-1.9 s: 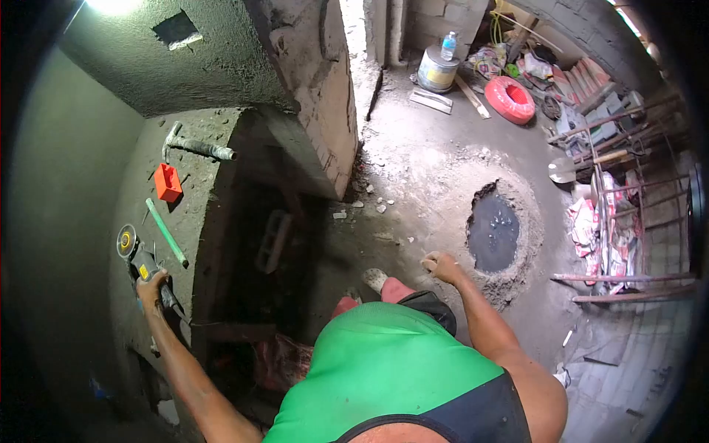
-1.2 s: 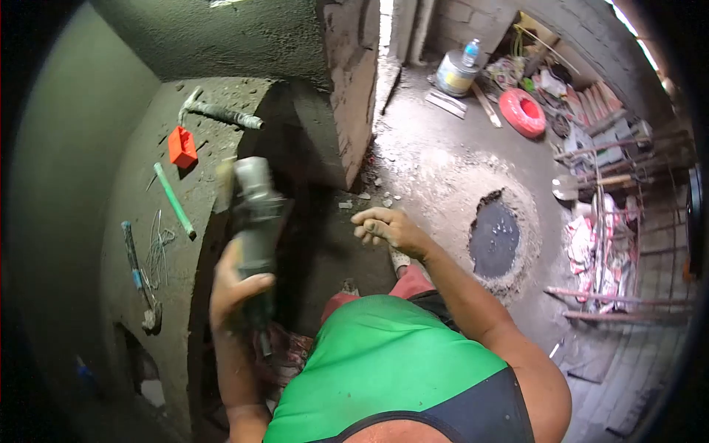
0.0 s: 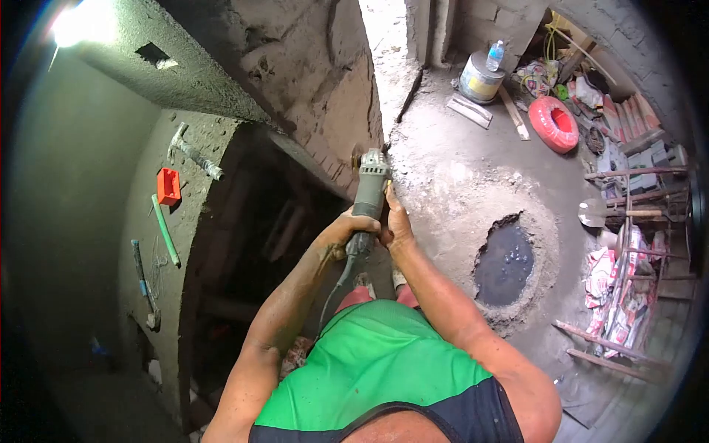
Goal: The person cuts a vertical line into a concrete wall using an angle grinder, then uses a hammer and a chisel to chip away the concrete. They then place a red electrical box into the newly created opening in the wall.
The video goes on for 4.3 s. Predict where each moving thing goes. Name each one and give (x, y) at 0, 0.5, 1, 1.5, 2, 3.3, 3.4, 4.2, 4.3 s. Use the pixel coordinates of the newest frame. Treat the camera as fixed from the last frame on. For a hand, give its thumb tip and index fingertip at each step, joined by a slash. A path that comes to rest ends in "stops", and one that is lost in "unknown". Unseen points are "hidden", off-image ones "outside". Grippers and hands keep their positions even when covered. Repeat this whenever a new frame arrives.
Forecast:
grey corded angle grinder: (369, 197) (352, 188) (352, 118) (341, 102) (337, 101) (370, 112) (368, 111) (332, 105) (332, 104)
left hand: (377, 225)/(381, 213) (356, 218)/(363, 207) (356, 157)/(326, 136) (344, 144)/(322, 122) (339, 142)/(318, 123) (403, 155)/(372, 141) (401, 154)/(376, 137) (341, 132)/(346, 133) (340, 131)/(345, 133)
right hand: (395, 183)/(372, 184) (378, 174)/(358, 176) (339, 124)/(334, 123) (331, 105)/(330, 112) (329, 108)/(327, 112) (363, 120)/(364, 121) (365, 116)/(363, 121) (333, 98)/(329, 105) (333, 97)/(329, 104)

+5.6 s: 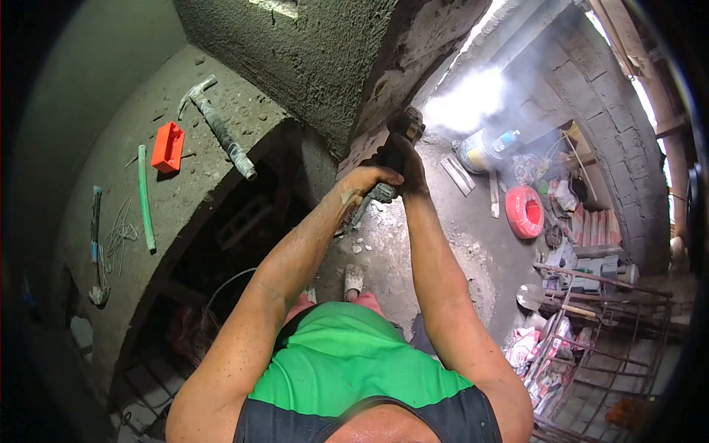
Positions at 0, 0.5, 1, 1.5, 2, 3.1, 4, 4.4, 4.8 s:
grey corded angle grinder: (398, 147) (394, 145) (393, 145) (399, 164) (394, 164) (384, 157) (387, 170) (424, 158) (420, 146)
left hand: (399, 181)/(400, 177) (396, 176)/(397, 175) (396, 176)/(397, 178) (403, 199)/(402, 194) (397, 198)/(397, 194) (387, 190)/(386, 188) (389, 205)/(388, 195) (422, 195)/(421, 190) (423, 181)/(419, 176)
right hand: (396, 138)/(387, 140) (393, 135)/(383, 137) (392, 136)/(384, 138) (399, 156)/(390, 157) (391, 154)/(383, 156) (381, 148)/(374, 147) (385, 160)/(377, 161) (425, 150)/(413, 152) (420, 136)/(408, 139)

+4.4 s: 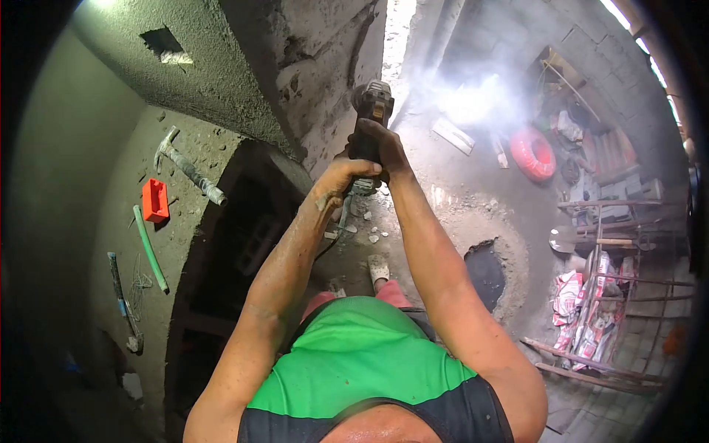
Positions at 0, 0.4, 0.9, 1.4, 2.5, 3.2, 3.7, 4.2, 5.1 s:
grey corded angle grinder: (369, 131) (360, 121) (352, 118) (344, 115) (353, 133) (336, 139) (329, 139) (323, 141) (358, 152)
left hand: (376, 168)/(378, 163) (371, 154)/(371, 150) (360, 148)/(364, 150) (355, 146)/(356, 146) (360, 166)/(362, 163) (348, 173)/(351, 163) (340, 173)/(343, 162) (332, 175)/(332, 161) (362, 188)/(366, 175)
right hand: (366, 122)/(360, 129) (356, 111)/(348, 118) (348, 106)/(340, 114) (339, 104)/(334, 112) (348, 121)/(344, 128) (332, 129)/(331, 130) (324, 127)/(322, 130) (316, 130)/(315, 132) (352, 140)/(350, 144)

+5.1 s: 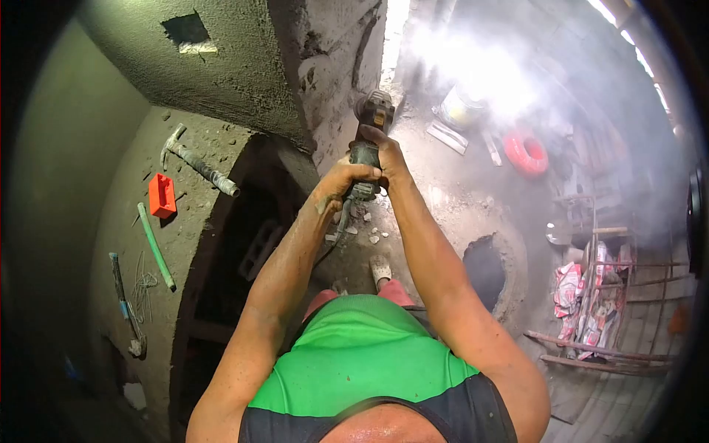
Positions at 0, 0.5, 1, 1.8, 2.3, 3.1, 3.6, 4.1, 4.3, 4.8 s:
grey corded angle grinder: (369, 140) (363, 121) (356, 118) (349, 116) (359, 132) (344, 139) (339, 138) (351, 150) (363, 158) (383, 159)
left hand: (376, 171)/(377, 161) (372, 145)/(373, 149) (365, 145)/(366, 147) (357, 144)/(359, 147) (369, 163)/(370, 158) (356, 166)/(355, 158) (350, 165)/(350, 156) (358, 184)/(357, 169) (373, 196)/(371, 175) (394, 182)/(385, 181)
right hand: (363, 129)/(360, 134) (358, 111)/(352, 118) (351, 109)/(346, 117) (344, 108)/(340, 114) (355, 122)/(351, 128) (339, 129)/(336, 135) (334, 128)/(330, 131) (345, 143)/(340, 146) (362, 152)/(354, 157) (379, 179)/(377, 167)

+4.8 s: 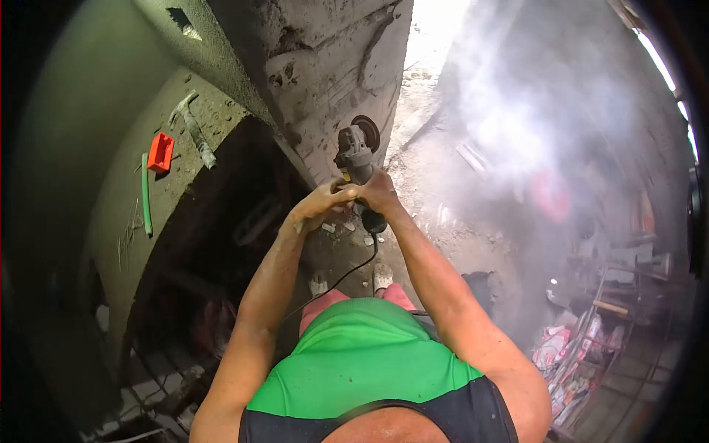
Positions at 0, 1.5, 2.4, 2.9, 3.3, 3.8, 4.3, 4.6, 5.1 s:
grey corded angle grinder: (359, 168) (332, 150) (357, 187) (381, 181) (374, 178) (373, 149) (369, 131) (363, 128) (363, 125)
left hand: (358, 196)/(359, 191) (351, 153)/(343, 148) (364, 184)/(371, 187) (400, 199)/(396, 197) (387, 192)/(394, 185) (402, 158)/(389, 153) (395, 143)/(384, 141) (391, 140)/(378, 136) (388, 138)/(372, 134)
right hand: (348, 188)/(353, 174) (339, 181)/(352, 156) (366, 207)/(361, 207) (374, 210)/(384, 204) (372, 207)/(373, 200) (376, 181)/(382, 176) (370, 162)/(381, 159) (365, 161)/(375, 156) (363, 158)/(374, 152)

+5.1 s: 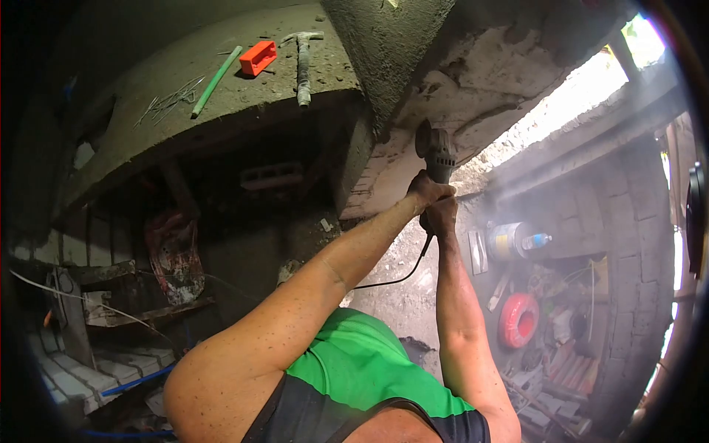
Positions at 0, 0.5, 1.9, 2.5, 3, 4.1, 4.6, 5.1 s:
grey corded angle grinder: (439, 167) (437, 166) (444, 202) (469, 181) (474, 172) (470, 169) (458, 190) (446, 214)
left hand: (451, 191)/(438, 179) (451, 190)/(438, 181) (458, 222)/(451, 215) (485, 201)/(478, 196) (490, 192)/(483, 184) (483, 187)/(476, 183) (469, 211)/(463, 205) (449, 225)/(456, 225)
right hand: (422, 193)/(432, 194) (421, 190)/(432, 193) (431, 221)/(431, 225) (454, 199)/(456, 207) (465, 192)/(468, 195) (458, 188)/(463, 192) (444, 215)/(454, 213) (454, 240)/(425, 230)

